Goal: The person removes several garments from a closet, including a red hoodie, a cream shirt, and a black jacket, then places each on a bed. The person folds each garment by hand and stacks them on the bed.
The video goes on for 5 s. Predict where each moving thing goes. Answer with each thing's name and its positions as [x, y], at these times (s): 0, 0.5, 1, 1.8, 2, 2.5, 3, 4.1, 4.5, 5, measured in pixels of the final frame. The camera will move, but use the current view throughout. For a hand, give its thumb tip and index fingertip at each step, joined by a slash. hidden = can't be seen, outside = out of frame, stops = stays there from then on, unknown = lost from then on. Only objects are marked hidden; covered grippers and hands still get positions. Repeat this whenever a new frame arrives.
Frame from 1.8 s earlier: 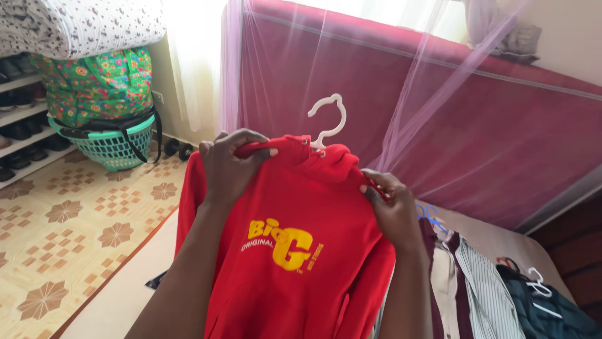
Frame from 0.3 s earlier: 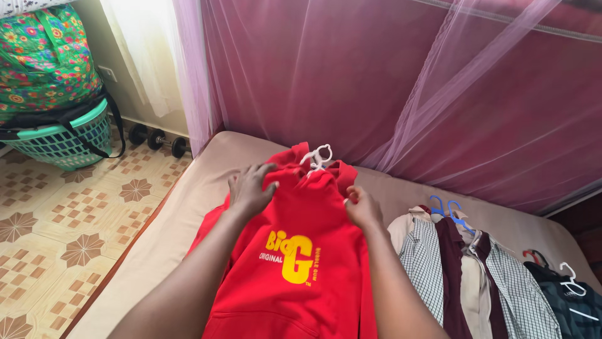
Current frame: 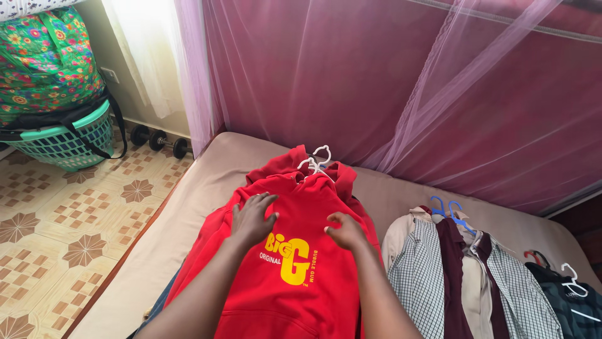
left hand: [277, 215]/[274, 195] [304, 213]/[300, 190] [334, 216]/[328, 195] outside unknown
right hand: [326, 230]/[331, 219] [324, 221]/[330, 207] [347, 224]/[350, 205] outside unknown

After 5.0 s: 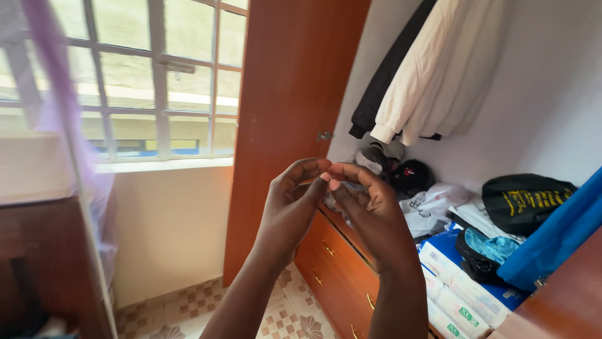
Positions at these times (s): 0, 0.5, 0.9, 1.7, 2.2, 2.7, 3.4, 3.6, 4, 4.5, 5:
cream quilted jacket on green hanger: [442, 66] [442, 66] [442, 66] [442, 66] [442, 66] [428, 78] [460, 65] [469, 63] [484, 64] [499, 54] [485, 47]
left hand: [326, 176]/[329, 165] [351, 135]/[357, 130] [379, 106]/[385, 104] [393, 50]/[398, 45] [411, 29]/[410, 15] [438, 30]/[434, 7] [476, 3]/outside outside outside outside [494, 3]/outside
right hand: [334, 186]/[332, 171] [355, 139]/[357, 132] [383, 111]/[384, 107] [398, 52]/[396, 48] [408, 28]/[418, 20] outside outside outside outside outside outside

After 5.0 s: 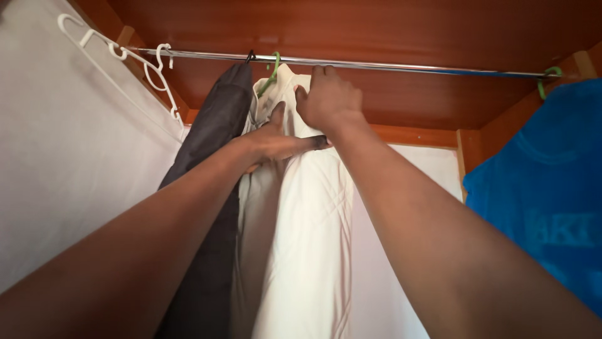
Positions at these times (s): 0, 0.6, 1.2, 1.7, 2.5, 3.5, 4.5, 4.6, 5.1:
cream quilted jacket on green hanger: [301, 235] [285, 221] [280, 214] [232, 215] [271, 213] [269, 211] [304, 194] [303, 195] [284, 184]
left hand: [330, 147]/[277, 103] [315, 136]/[275, 102] [303, 122]/[277, 95] [270, 144]/[260, 121] [294, 135]/[285, 114] [287, 151]/[269, 122] [313, 136]/[304, 123] [311, 135]/[303, 124] [296, 125]/[284, 120]
right hand: [298, 90]/[318, 72] [287, 93]/[293, 84] [284, 85]/[301, 86] [270, 96]/[270, 107] [295, 99]/[293, 107] [311, 112]/[309, 115] [305, 96]/[320, 85] [301, 91]/[318, 87] [289, 80]/[302, 79]

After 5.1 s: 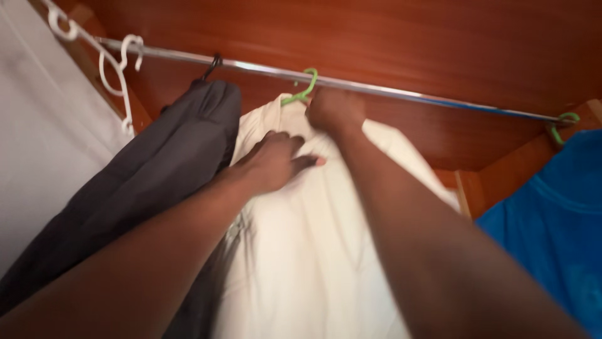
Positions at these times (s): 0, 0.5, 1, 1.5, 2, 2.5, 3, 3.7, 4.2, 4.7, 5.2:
cream quilted jacket on green hanger: [315, 250] [285, 249] [283, 253] [287, 245] [272, 238] [254, 237] [266, 229] outside hidden hidden hidden
left hand: [325, 160]/[300, 152] [313, 172]/[296, 153] [282, 168]/[271, 130] [286, 173]/[249, 126] [270, 169]/[257, 120] [258, 167]/[249, 122] [258, 154]/[252, 126] [501, 164]/[411, 75] unknown
right hand: [306, 103]/[320, 103] [317, 115]/[319, 123] [317, 114]/[323, 124] [320, 119]/[320, 121] [313, 116]/[316, 121] [307, 107]/[307, 114] [300, 110]/[303, 111] outside unknown

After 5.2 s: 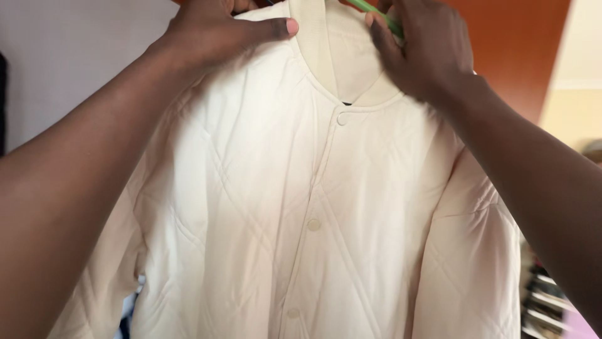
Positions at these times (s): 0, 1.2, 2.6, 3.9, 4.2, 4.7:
cream quilted jacket on green hanger: [310, 226] [335, 199] [334, 217] [369, 156] [350, 143] [332, 144]
left hand: [301, 30]/[272, 23] [312, 64]/[273, 53] [350, 129]/[340, 123] [353, 137]/[349, 133] [340, 126]/[335, 121] [327, 127]/[323, 121]
right hand: [368, 21]/[382, 13] [405, 77]/[412, 55] [451, 158]/[460, 151] [424, 140]/[432, 135] [400, 133]/[407, 129] [371, 140]/[376, 138]

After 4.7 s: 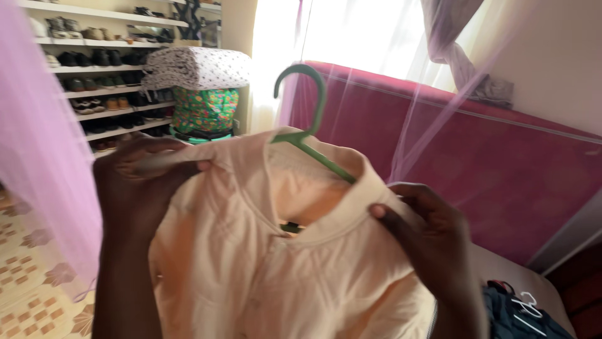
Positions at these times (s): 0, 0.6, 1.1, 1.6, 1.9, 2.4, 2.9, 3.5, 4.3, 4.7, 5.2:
cream quilted jacket on green hanger: [277, 297] [269, 241] [289, 234] [295, 214] [299, 203] [311, 201] [313, 209] [308, 230] stops
left hand: [206, 165]/[186, 147] [255, 116]/[243, 104] [275, 121]/[269, 113] [271, 85]/[267, 79] [270, 80]/[267, 74] [293, 95]/[291, 93] [306, 117]/[306, 115] [310, 154]/[309, 145] [295, 170]/[297, 160] [310, 151]/[309, 146] [307, 134]/[309, 132]
right hand: [377, 211]/[382, 195] [339, 147]/[341, 144] [341, 141]/[343, 141] [337, 112]/[341, 112] [324, 101]/[331, 102] [329, 105]/[334, 108] [341, 128]/[346, 130] [335, 173]/[342, 169] [320, 184]/[330, 179] [313, 154]/[323, 151] [311, 135]/[317, 132]

